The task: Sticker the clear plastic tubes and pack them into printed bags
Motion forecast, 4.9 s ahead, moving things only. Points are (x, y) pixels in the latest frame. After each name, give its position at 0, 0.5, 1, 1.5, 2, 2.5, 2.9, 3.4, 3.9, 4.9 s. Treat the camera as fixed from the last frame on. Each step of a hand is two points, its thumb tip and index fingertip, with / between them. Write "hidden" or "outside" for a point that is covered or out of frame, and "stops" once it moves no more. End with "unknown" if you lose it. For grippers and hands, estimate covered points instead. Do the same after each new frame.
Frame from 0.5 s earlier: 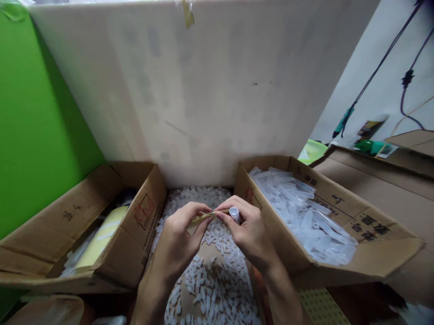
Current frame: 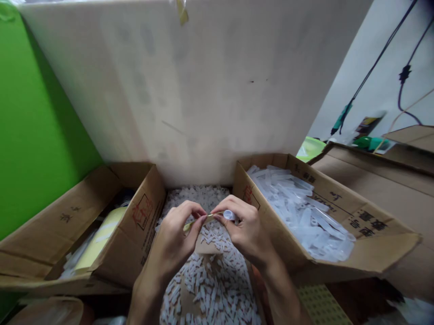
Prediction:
folded yellow sticker sheet: (202, 219) (205, 220) (191, 229) (193, 231) (193, 228) (189, 220) (193, 222) (179, 230) (215, 287) (223, 288)
clear plastic tube: (229, 215) (227, 215) (222, 217) (216, 221) (218, 221) hidden hidden hidden hidden hidden
left hand: (203, 217)/(206, 221) (202, 218)/(204, 223) (205, 217)/(207, 223) (208, 217)/(208, 225) (209, 219)/(208, 215) (192, 214)/(189, 218) (197, 220)/(196, 221) (188, 220)/(190, 217) (209, 257)/(213, 257) (193, 207)/(194, 205)
right hand: (218, 214)/(212, 218) (212, 215)/(210, 219) (210, 217)/(209, 221) (211, 219)/(207, 228) (210, 219)/(205, 226) (225, 212)/(214, 202) outside (256, 199)/(249, 197) (287, 228)/(282, 227) (201, 205)/(197, 214)

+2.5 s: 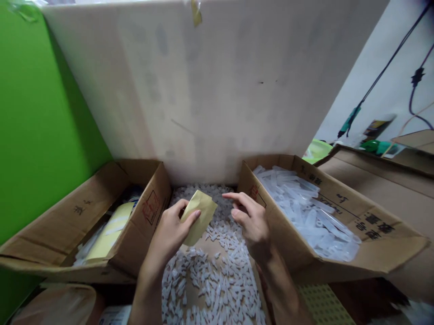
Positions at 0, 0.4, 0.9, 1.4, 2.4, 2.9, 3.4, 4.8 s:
folded yellow sticker sheet: (198, 217) (203, 218) (191, 224) (223, 280) (227, 256) stops
small white plastic tip: hidden hidden hidden hidden (199, 201) (209, 207) (208, 205) (205, 204)
left hand: (199, 211)/(196, 215) (203, 218)/(202, 219) (195, 217)/(196, 214) (214, 254)/(218, 254) (202, 205)/(202, 203) (208, 207)/(211, 207) (209, 208)/(208, 200) (202, 200)/(199, 200)
right hand: (232, 210)/(221, 200) outside (264, 198)/(256, 196) (292, 228)/(287, 227) (210, 202)/(205, 211) (214, 197)/(215, 219) (211, 201)/(210, 210) (216, 204)/(214, 215)

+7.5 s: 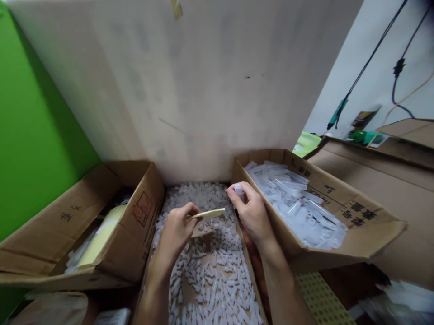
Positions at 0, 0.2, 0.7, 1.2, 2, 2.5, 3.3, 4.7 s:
folded yellow sticker sheet: (207, 214) (202, 209) (201, 211) (208, 204) (208, 212) (207, 217) (203, 219) (203, 211)
clear plastic tube: (238, 190) (227, 205) (229, 207) (228, 207) (223, 213) (222, 213) (223, 210) (211, 213)
left hand: (198, 217)/(200, 219) (190, 213)/(192, 215) (202, 213)/(204, 210) (201, 211)/(204, 207) (199, 212)/(203, 216) (199, 214)/(203, 219) (197, 212)/(199, 217) (205, 208)/(206, 212)
right hand: (227, 189)/(227, 194) (210, 207)/(209, 196) (205, 208)/(204, 209) (210, 206)/(207, 210) (213, 211)/(205, 215) (209, 214)/(206, 218) (214, 213)/(208, 215) (207, 213)/(204, 221)

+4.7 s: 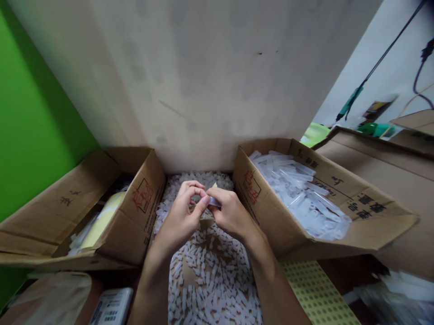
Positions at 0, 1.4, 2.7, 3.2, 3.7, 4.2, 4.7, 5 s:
folded yellow sticker sheet: (205, 199) hidden (224, 281) stops
clear plastic tube: hidden hidden (213, 199) (202, 203) (207, 198) (212, 199) stops
small white plastic tip: hidden hidden hidden (193, 204) (202, 197) (207, 200) stops
left hand: (207, 196)/(208, 201) (193, 210)/(197, 212) (201, 200)/(203, 198) (197, 204)/(193, 204) (195, 200)/(208, 191) (201, 199)/(206, 199) (205, 198)/(211, 200) (205, 198)/(211, 200)
right hand: (209, 202)/(206, 209) (168, 228)/(157, 222) (208, 196)/(203, 193) (199, 203)/(194, 205) (209, 196)/(212, 199) (215, 198)/(221, 203) stops

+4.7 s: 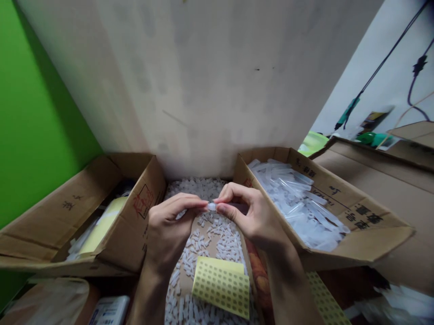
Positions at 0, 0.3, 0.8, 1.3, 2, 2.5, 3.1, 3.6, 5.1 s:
folded yellow sticker sheet: (221, 286) (221, 286) (221, 286) (221, 286) (221, 286) (221, 286) (221, 286) (221, 286) (193, 205)
clear plastic tube: (213, 207) (212, 206) (213, 204) (221, 200) (220, 198) (217, 199) (215, 202) (217, 203) (216, 211)
small white plastic tip: (209, 207) (209, 206) (210, 204) (209, 198) (200, 199) (201, 199) (203, 206) hidden hidden
left hand: (204, 206)/(210, 208) (204, 205)/(210, 208) (206, 205)/(213, 208) (203, 207)/(207, 206) (198, 195)/(196, 197) (212, 207)/(203, 195) (200, 195)/(202, 225) (209, 205)/(213, 199) (193, 198)/(195, 196)
right hand: (215, 205)/(222, 211) (213, 204)/(220, 211) (214, 202)/(222, 210) (216, 197)/(218, 203) (217, 202)/(209, 198) (214, 195)/(216, 197) (211, 202)/(217, 205) (216, 193)/(223, 202) (202, 213)/(193, 208)

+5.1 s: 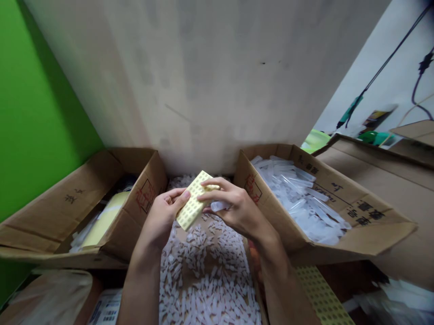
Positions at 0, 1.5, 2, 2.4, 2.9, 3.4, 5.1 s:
folded yellow sticker sheet: (197, 200) (209, 203) (208, 206) (209, 208) (209, 211) (199, 207) (201, 208)
clear plastic tube: (219, 206) (228, 199) (222, 203) (223, 203) (224, 201) (219, 201) (71, 292)
left hand: (197, 192)/(197, 192) (203, 198)/(207, 197) (201, 200)/(205, 205) (203, 200)/(205, 206) (199, 201)/(203, 207) (208, 200)/(209, 204) (191, 205)/(194, 209)
right hand: (206, 207)/(197, 203) (214, 197)/(209, 200) (217, 201)/(206, 203) (214, 202)/(207, 203) (211, 200)/(207, 204) (215, 200)/(207, 203) (72, 285)/(109, 281)

